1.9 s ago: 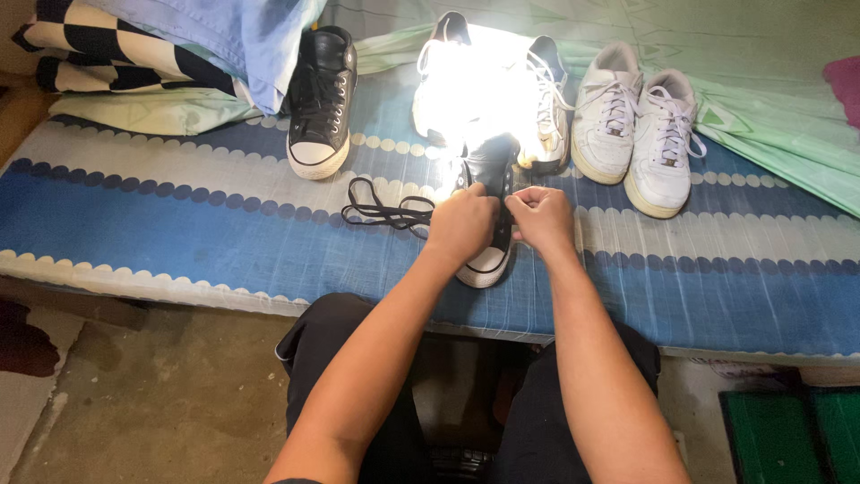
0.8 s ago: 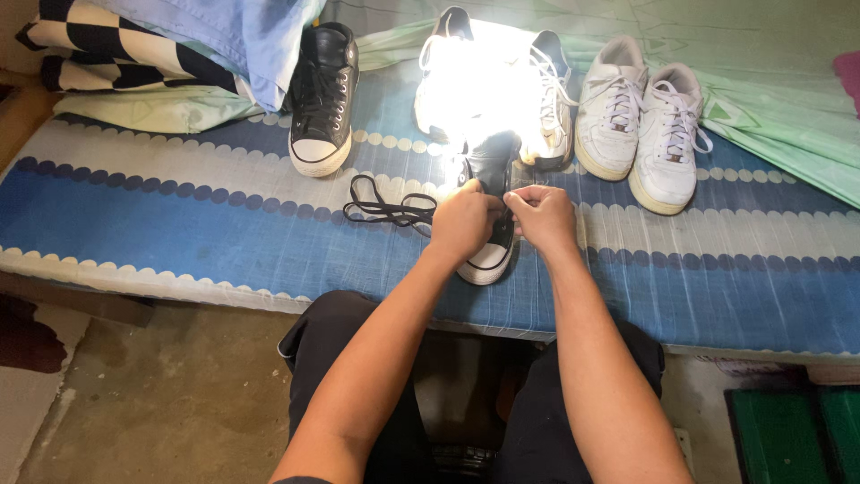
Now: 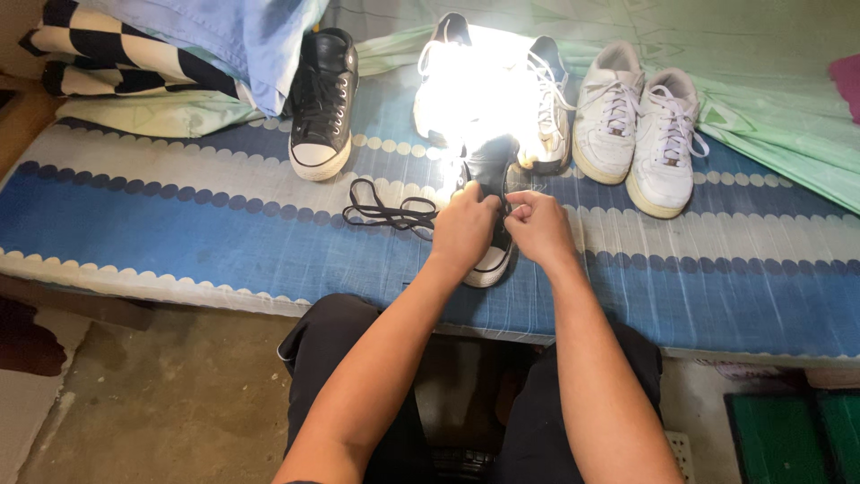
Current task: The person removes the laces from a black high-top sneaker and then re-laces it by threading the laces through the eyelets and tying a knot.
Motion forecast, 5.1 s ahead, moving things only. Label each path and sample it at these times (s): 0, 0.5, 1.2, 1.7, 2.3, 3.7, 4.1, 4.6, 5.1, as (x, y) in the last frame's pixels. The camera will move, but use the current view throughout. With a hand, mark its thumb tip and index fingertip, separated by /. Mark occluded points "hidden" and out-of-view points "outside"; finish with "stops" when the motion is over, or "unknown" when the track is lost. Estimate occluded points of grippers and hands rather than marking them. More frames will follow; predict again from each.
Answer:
black shoelace: (395, 212) (394, 213) (517, 216) (512, 220) (445, 212) (487, 209) (515, 216) (544, 204) (544, 206)
left hand: (491, 213)/(493, 209) (495, 211)/(490, 210) (407, 142)/(404, 155) (403, 139)/(405, 147) (437, 155)/(433, 169) (466, 182)/(460, 182) (468, 185)/(463, 188) (451, 214)/(464, 196) (444, 212)/(445, 205)
right hand: (512, 219)/(510, 198) (520, 209)/(517, 196) (670, 195)/(680, 188) (706, 188)/(714, 182) (515, 224)/(520, 223) (520, 216)/(526, 208) (532, 214)/(535, 216) (635, 174)/(624, 181) (653, 173)/(636, 183)

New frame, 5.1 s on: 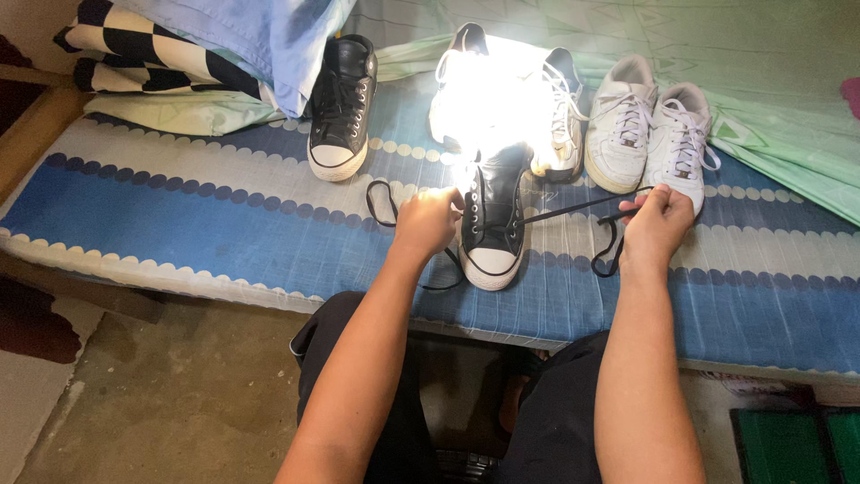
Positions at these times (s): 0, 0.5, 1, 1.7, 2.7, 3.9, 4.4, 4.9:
black shoelace: (554, 212) (531, 221) (522, 181) (563, 173) (537, 196) (459, 220) (394, 216) (395, 216)
left hand: (455, 215)/(456, 208) (483, 203)/(482, 182) (462, 174)/(461, 167) (430, 172)/(425, 166) (421, 173)/(416, 164) (477, 213)/(459, 200) (485, 213)/(466, 214) (480, 212)/(465, 214)
right hand: (664, 183)/(646, 193) (597, 186)/(596, 184) (580, 182)/(575, 181) (745, 199)/(783, 185) (749, 213)/(749, 213) (515, 202)/(516, 194) (488, 207)/(490, 204) (486, 203)/(490, 199)

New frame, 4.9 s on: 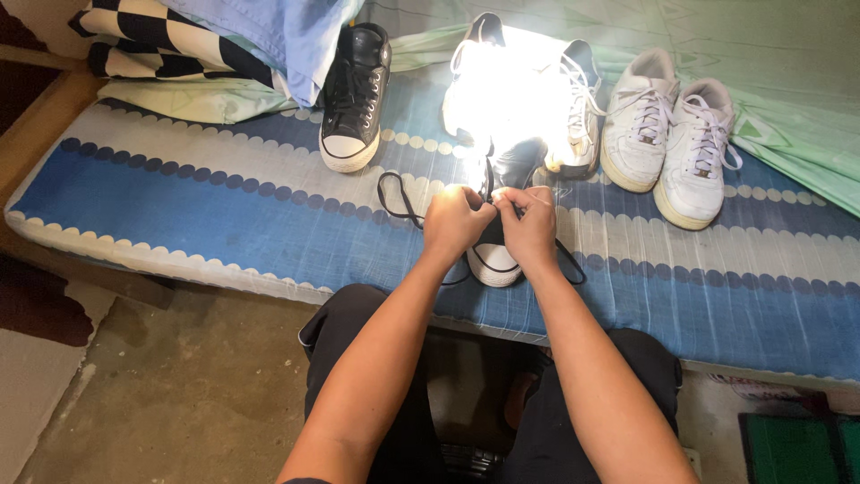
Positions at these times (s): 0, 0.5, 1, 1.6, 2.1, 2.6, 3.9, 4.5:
black shoelace: (406, 208) (409, 208) (410, 209) (429, 195) (457, 209) (409, 207) (407, 190) (455, 200)
left hand: (492, 207)/(476, 208) (495, 204)/(478, 206) (491, 198)/(478, 204) (295, 148)/(295, 146) (461, 161)/(456, 158) (467, 192)/(462, 183) (477, 201)/(470, 198) (445, 198)/(438, 198)
right hand: (499, 197)/(503, 193) (498, 202)/(501, 198) (496, 205)/(496, 201) (557, 183)/(555, 171) (562, 182)/(560, 172) (563, 183)/(561, 172) (534, 209)/(526, 181) (543, 223)/(518, 192)

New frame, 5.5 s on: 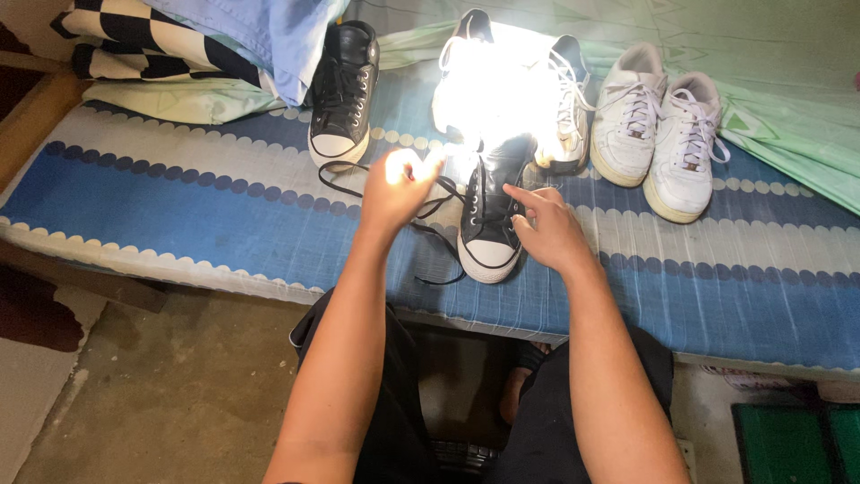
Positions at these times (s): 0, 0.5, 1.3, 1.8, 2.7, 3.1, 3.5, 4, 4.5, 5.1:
black shoelace: (441, 199) (409, 187) (482, 173) (534, 200) (542, 183) (538, 173) (535, 185) (536, 182) (516, 194) (475, 180)
left hand: (439, 163)/(413, 185) (505, 194)/(480, 203) (452, 155)/(465, 151) (498, 187)/(501, 200) (433, 144)/(441, 165) (393, 144)/(407, 155) (392, 156)/(406, 164) (385, 162)/(393, 168) (382, 161)/(380, 163) (357, 144)/(346, 141)
right hand: (516, 219)/(507, 186) (465, 230)/(468, 203) (511, 190)/(530, 196) (587, 160)/(586, 187) (718, 170)/(681, 184) (749, 182)/(710, 185) (768, 223)/(715, 195) (760, 204)/(735, 188) (714, 172)/(714, 165) (602, 161)/(600, 155)

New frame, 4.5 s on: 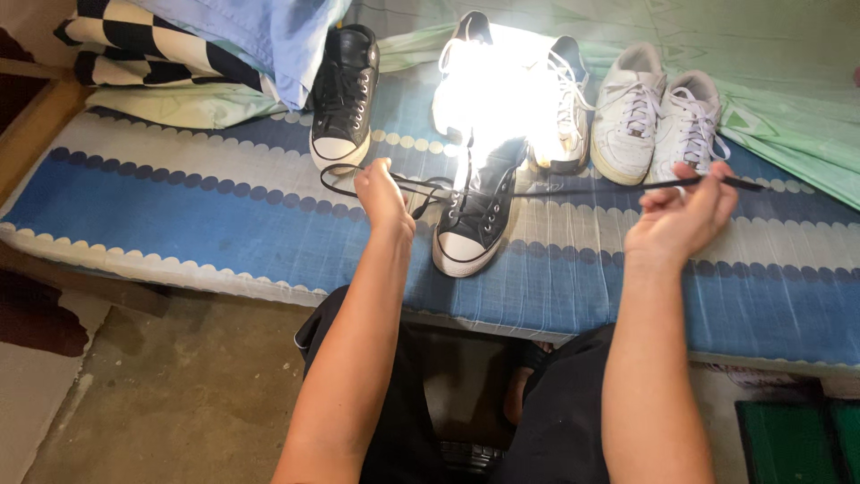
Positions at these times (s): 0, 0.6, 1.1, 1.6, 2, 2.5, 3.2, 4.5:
black shoelace: (517, 194) (477, 180) (403, 192) (376, 186) (414, 204) (394, 190) (399, 190) (406, 192)
left hand: (384, 162)/(382, 163) (359, 145)/(347, 141) (502, 185)/(509, 162) (456, 155)/(467, 159) (359, 136)/(358, 136) (480, 185)/(474, 184) (482, 203)/(478, 202) (491, 210)/(490, 213)
right hand: (715, 172)/(715, 165) (603, 161)/(601, 155) (529, 186)/(518, 191) (512, 213)/(503, 201) (494, 202)/(510, 204) (508, 203)/(512, 208) (517, 211)/(508, 193) (511, 195)/(510, 201)

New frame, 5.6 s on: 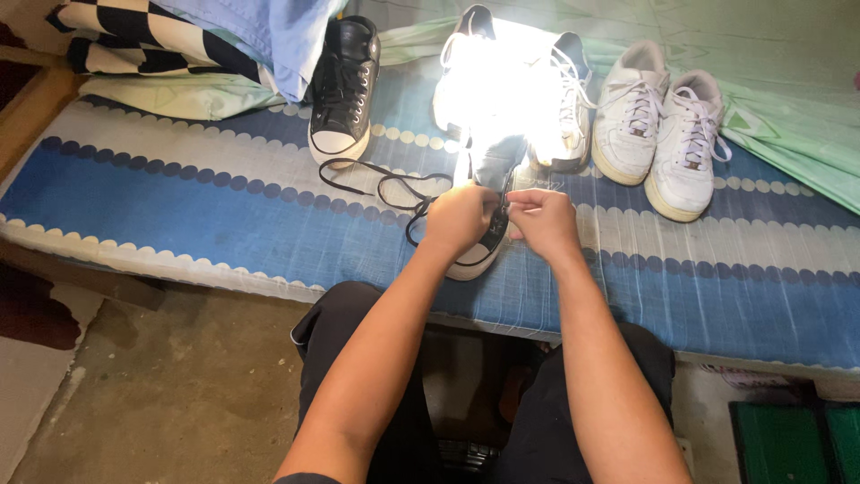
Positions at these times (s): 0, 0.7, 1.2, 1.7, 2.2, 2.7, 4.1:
black shoelace: (406, 191) (512, 205) (516, 213) (462, 204) (540, 198) (526, 216) (522, 201)
left hand: (491, 204)/(495, 204) (415, 140)/(421, 139) (443, 147)/(444, 150) (438, 187)/(440, 173) (447, 197)/(444, 193) (451, 193)/(444, 194) (449, 173)/(445, 162)
right hand: (511, 210)/(509, 197) (688, 190)/(693, 174) (633, 178)/(646, 165) (508, 210)/(511, 199) (682, 184)/(680, 179) (542, 199)/(545, 177) (539, 199)/(532, 196)

